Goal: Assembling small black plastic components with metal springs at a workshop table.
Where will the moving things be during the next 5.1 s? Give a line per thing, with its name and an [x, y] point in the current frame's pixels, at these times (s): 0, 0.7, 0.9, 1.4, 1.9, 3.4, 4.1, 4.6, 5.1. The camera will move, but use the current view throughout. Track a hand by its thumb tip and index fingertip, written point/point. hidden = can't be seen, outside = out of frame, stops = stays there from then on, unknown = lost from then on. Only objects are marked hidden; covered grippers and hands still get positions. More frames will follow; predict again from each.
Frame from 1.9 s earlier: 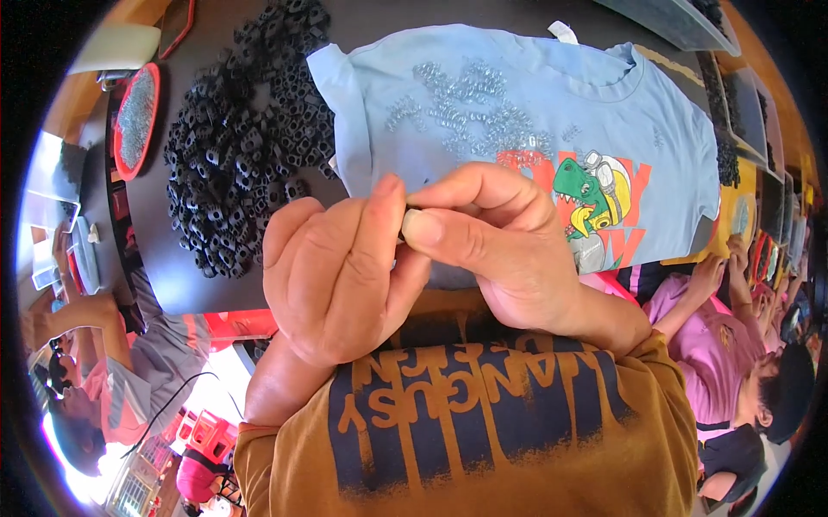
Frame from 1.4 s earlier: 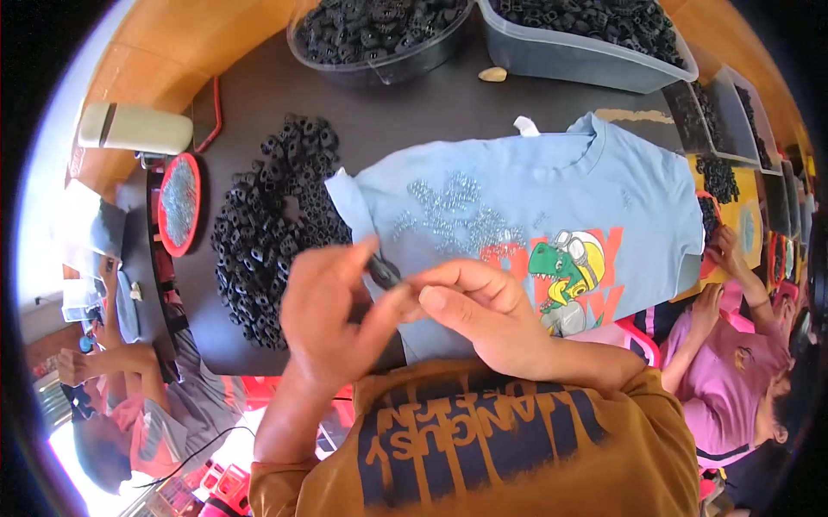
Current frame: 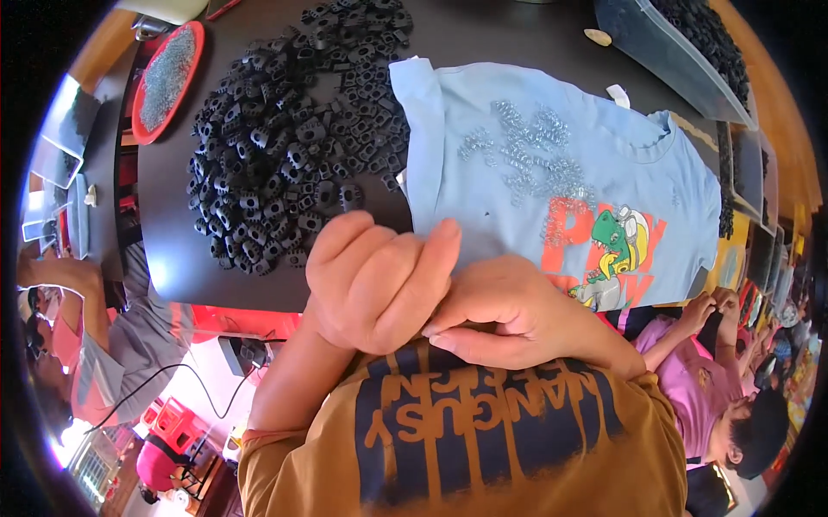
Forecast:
black plastic cord lock housing: [349, 196] [349, 196] [349, 196] hidden hidden [338, 211] [418, 256] [422, 299] [427, 340]
left hand: [431, 252]/[442, 228] [386, 256]/[397, 239] [375, 249]/[386, 234] [373, 197]/[374, 173] [373, 205]/[370, 186] [329, 242]/[323, 224] [389, 263]/[390, 250] [421, 221]/[430, 196] [482, 252]/[515, 226]
right hand: [443, 343]/[445, 337] [452, 341]/[449, 341] [453, 337]/[446, 337] [443, 335]/[442, 334] [437, 340]/[438, 336] [458, 263]/[456, 251] [442, 279]/[438, 228] [427, 380]/[414, 360] [452, 407]/[444, 389]

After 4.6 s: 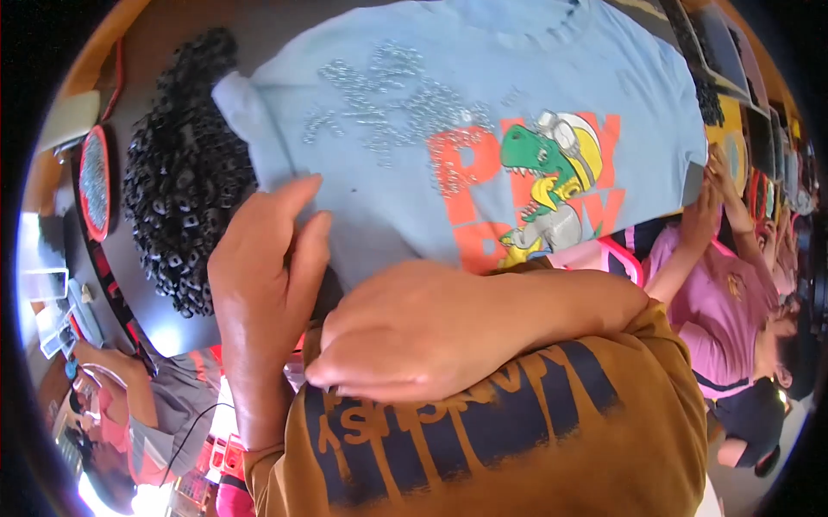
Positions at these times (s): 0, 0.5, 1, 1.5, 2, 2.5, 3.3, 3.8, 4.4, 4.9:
black plastic cord lock housing: [323, 303] [343, 342] [363, 377] [362, 370] [370, 337] [373, 328] [381, 284] [392, 281] [399, 272] [389, 261]
small metal coil spring: hidden hidden hidden hidden hidden hidden [358, 267] [365, 272] [336, 275] [367, 279]
left hand: [307, 222]/[304, 195] [381, 229]/[401, 189] [395, 201]/[392, 179] [386, 182]/[378, 169] [372, 184]/[363, 181] [373, 192]/[363, 183] [339, 274]/[328, 271] [356, 279]/[360, 248] [318, 287]/[312, 272] [349, 285]/[339, 274]
right hand: [354, 382]/[323, 369] [392, 405]/[382, 385] [386, 389]/[364, 375] [390, 387]/[362, 367] [391, 359]/[362, 340] [391, 347]/[353, 327] [390, 313]/[347, 259] [397, 304]/[372, 271] [399, 297]/[374, 265] [396, 288]/[357, 255]

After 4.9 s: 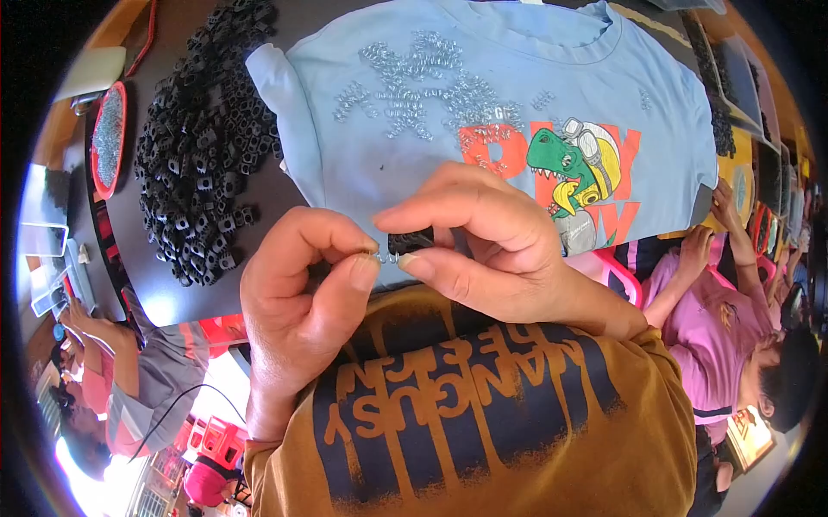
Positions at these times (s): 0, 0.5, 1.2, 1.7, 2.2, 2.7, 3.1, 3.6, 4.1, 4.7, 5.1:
black plastic cord lock housing: [410, 240] [406, 242] [406, 252] [400, 256] [402, 265] [408, 265] [405, 260] [399, 255] [396, 264] [396, 249] [400, 254]
small metal coil spring: [384, 257] [387, 253] [375, 256] [380, 263] [398, 265] [403, 265] [401, 260] [394, 255] [389, 264] hidden hidden
small black plastic plunger: hidden hidden hidden hidden hidden [315, 231] [338, 246] [353, 253] [372, 263] [373, 247] hidden
left hand: [365, 261]/[357, 249] [363, 257]/[356, 244] [357, 264]/[343, 250] [369, 273]/[364, 265] [335, 285]/[341, 226] [320, 239]/[337, 196] [321, 260]/[363, 211] [341, 268]/[363, 222] [352, 275]/[351, 251] [353, 265]/[356, 228] [387, 272]/[380, 219]
right hand: [413, 269]/[381, 228] [406, 264]/[374, 234] [406, 271]/[394, 241] [409, 268]/[390, 243] [404, 281]/[400, 252] [406, 293]/[392, 253] [403, 287]/[391, 249] [402, 282]/[387, 245] [400, 291]/[384, 253] [397, 277]/[386, 249] [403, 285]/[398, 254]

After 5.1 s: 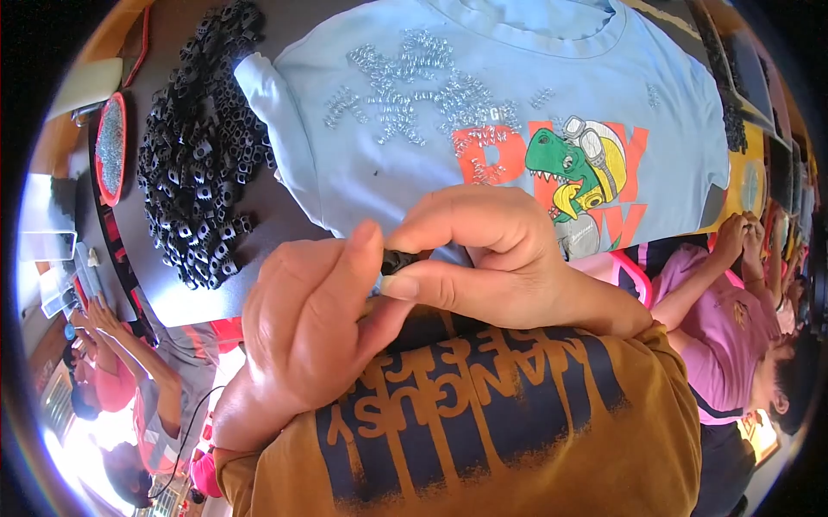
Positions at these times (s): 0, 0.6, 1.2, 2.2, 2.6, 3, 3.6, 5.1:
black plastic cord lock housing: [397, 260] [410, 256] outside hidden hidden hidden hidden hidden
black plastic cord lock housing: hidden hidden hidden [234, 189] [234, 189] [234, 189] [337, 228] [412, 228]
left hand: [385, 277]/[374, 226] [409, 266]/[386, 228] outside [372, 238]/[370, 173] [249, 245]/[228, 223] [246, 211]/[220, 191] [321, 239]/[312, 224] [363, 239]/[354, 231]
right hand: [400, 291]/[394, 260] [410, 283]/[399, 256] [423, 264]/[392, 245] [423, 259]/[398, 238] [425, 252]/[400, 233] [424, 249]/[399, 230] [412, 262]/[379, 214] [405, 257]/[384, 212]

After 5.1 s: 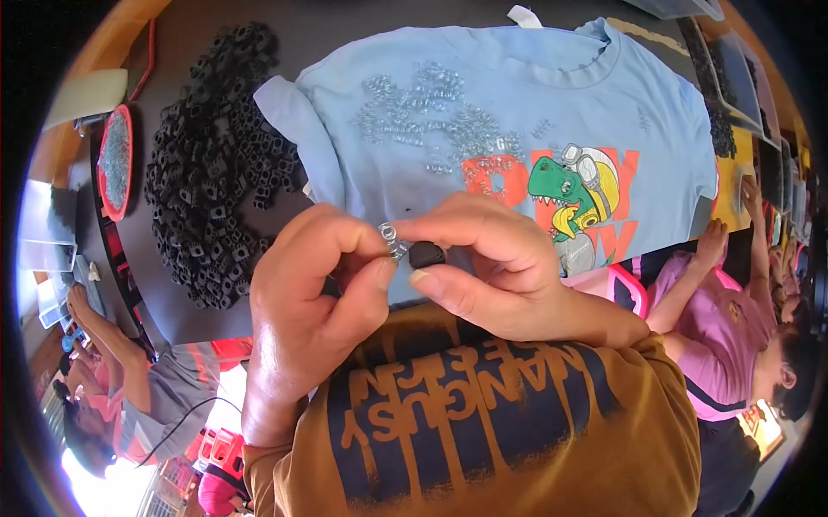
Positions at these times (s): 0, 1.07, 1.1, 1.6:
black plastic cord lock housing: [426, 255] [450, 234] [450, 232] [458, 227]
tangled small metal springs: [392, 240] [428, 240] stops
left hand: [379, 264]/[372, 257] [417, 266]/[400, 260] [416, 264]/[400, 260] [421, 260]/[405, 251]
right hand: [418, 281]/[400, 240] [443, 260]/[435, 220] [442, 258]/[434, 216] [441, 254]/[438, 208]

